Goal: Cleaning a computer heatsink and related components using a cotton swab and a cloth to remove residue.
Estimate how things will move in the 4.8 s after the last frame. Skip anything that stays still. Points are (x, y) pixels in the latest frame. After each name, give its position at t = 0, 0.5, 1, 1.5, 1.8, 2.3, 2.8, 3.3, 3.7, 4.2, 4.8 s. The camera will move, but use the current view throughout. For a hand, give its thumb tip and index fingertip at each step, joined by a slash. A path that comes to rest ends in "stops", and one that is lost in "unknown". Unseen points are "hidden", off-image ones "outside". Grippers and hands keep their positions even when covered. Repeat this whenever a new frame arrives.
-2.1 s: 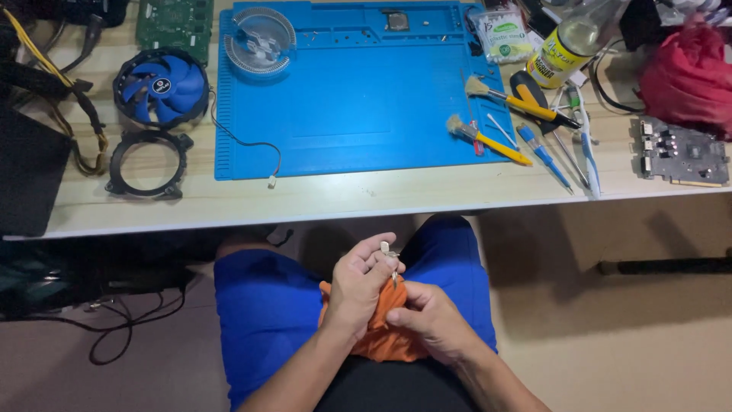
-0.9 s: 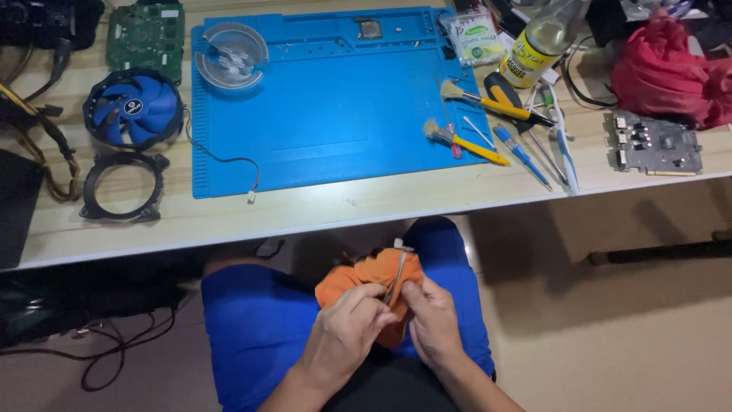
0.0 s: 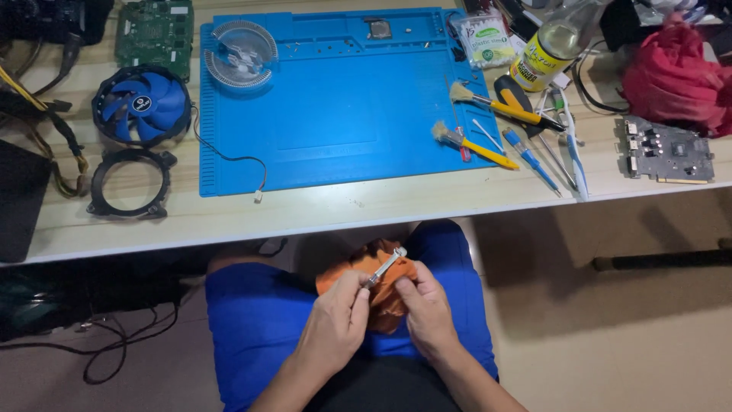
metal graphics card bracket: (381, 271) (387, 287) (383, 285) (374, 287) (367, 278) (376, 297) (374, 295) (377, 292) (384, 297) (380, 296) (382, 302)
orange cloth: (382, 291) (385, 301) (386, 309) (382, 310) (376, 319) (382, 310) (380, 306) (380, 311) (380, 300) (382, 308) (401, 298)
left hand: (365, 290)/(370, 289) (375, 306)/(372, 317) (373, 301)/(373, 310) (367, 303)/(376, 301) (354, 296)/(358, 303) (363, 305)/(370, 302) (369, 301)/(380, 288) (377, 296)/(380, 291) (379, 301)/(384, 300) (377, 299)/(377, 305) (379, 303)/(385, 304)
right hand: (397, 277)/(389, 271) (400, 267)/(392, 266) (393, 274)/(392, 272) (386, 276)/(382, 272) (382, 293)/(376, 288) (384, 288)/(378, 270) (395, 282)/(387, 279) (388, 283)/(386, 281) (393, 276)/(390, 288) (390, 279)/(386, 292) (449, 248)/(430, 262)

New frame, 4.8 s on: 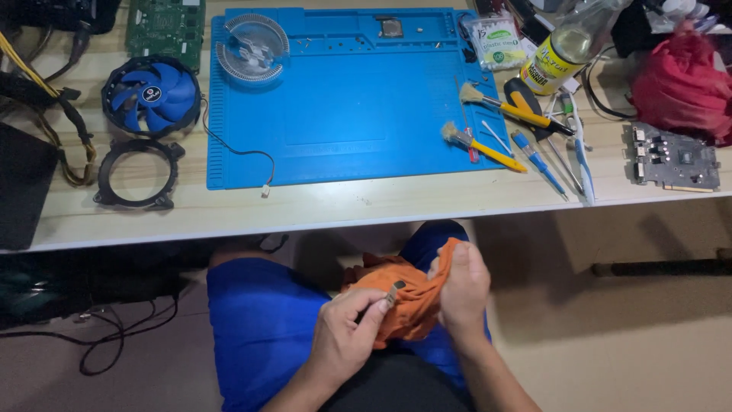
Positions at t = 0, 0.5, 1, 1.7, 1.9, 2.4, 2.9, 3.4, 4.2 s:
metal graphics card bracket: (388, 301) (390, 294) (362, 304) (367, 324) (369, 324) (367, 322) (368, 324) (369, 304) (373, 284)
orange cloth: (406, 298) (384, 292) (391, 301) (399, 303) (397, 301) (385, 290) (386, 295) (379, 305) (377, 302)
left hand: (385, 301)/(391, 303) (385, 299)/(389, 301) (363, 273)/(372, 271) (377, 284)/(373, 292) (385, 290)/(387, 289) (375, 292)/(384, 282) (373, 282)/(382, 286) (366, 263)/(371, 262) (369, 255)/(375, 258)
right hand: (455, 248)/(435, 262) (408, 269)/(401, 276) (415, 274)/(412, 270) (400, 275)/(399, 267) (401, 275)/(393, 266) (394, 283)/(389, 270) (397, 276)/(386, 267) (382, 286)/(380, 282) (374, 305)/(364, 302)

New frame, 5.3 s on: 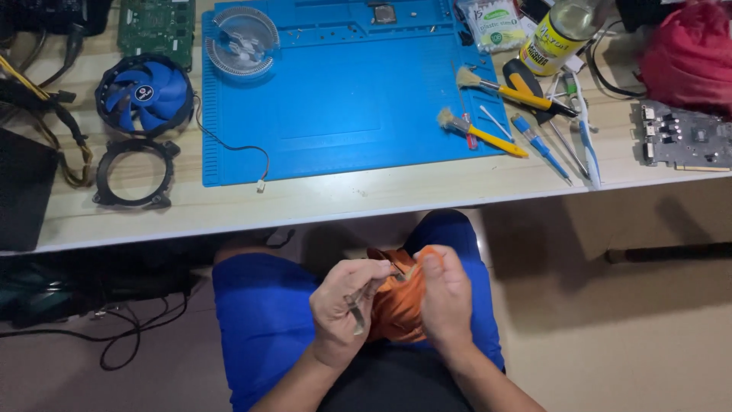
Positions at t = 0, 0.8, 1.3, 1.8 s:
metal graphics card bracket: (364, 293) (367, 261) (349, 268) (345, 270)
orange cloth: (398, 300) (394, 310) (436, 300) (481, 298)
left hand: (382, 279)/(388, 272) (379, 266)/(386, 264) (358, 272)/(369, 275) (355, 270)/(364, 265)
right hand: (428, 256)/(416, 261) (400, 290)/(394, 293) (450, 293)/(480, 249) (511, 293)/(499, 277)

